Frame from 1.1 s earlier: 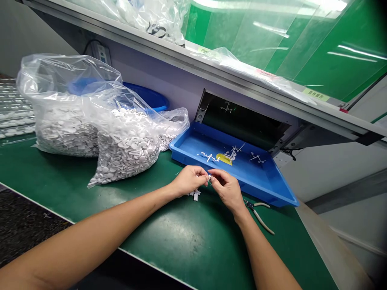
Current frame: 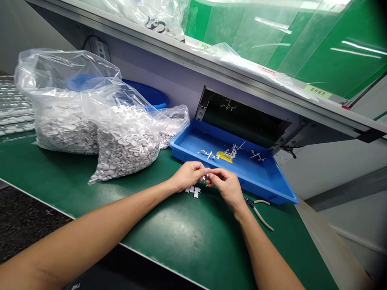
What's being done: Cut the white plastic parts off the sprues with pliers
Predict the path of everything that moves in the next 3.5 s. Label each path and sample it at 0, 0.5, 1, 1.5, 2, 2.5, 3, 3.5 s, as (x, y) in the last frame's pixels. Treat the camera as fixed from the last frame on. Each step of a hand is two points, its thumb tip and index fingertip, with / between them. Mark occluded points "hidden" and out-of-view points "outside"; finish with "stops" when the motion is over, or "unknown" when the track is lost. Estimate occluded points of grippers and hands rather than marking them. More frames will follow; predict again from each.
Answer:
small white plastic part: (207, 175) (208, 176) (197, 171) hidden hidden hidden hidden hidden
small white plastic part: hidden hidden (202, 182) (202, 182) (202, 182) (203, 177) (204, 172) (209, 174)
left hand: (212, 170)/(205, 177) (213, 170)/(204, 177) (203, 167)/(198, 170) (96, 29)/(103, 24) (81, 43)/(86, 48) (200, 167)/(198, 169) (204, 175)/(206, 173) (215, 174)/(210, 173)
right hand: (209, 175)/(208, 174) (210, 176)/(207, 171) (209, 179)/(205, 177) (207, 184)/(202, 181) (208, 182)/(203, 181) (202, 175)/(198, 171) (207, 175)/(202, 175) (213, 172)/(209, 170)

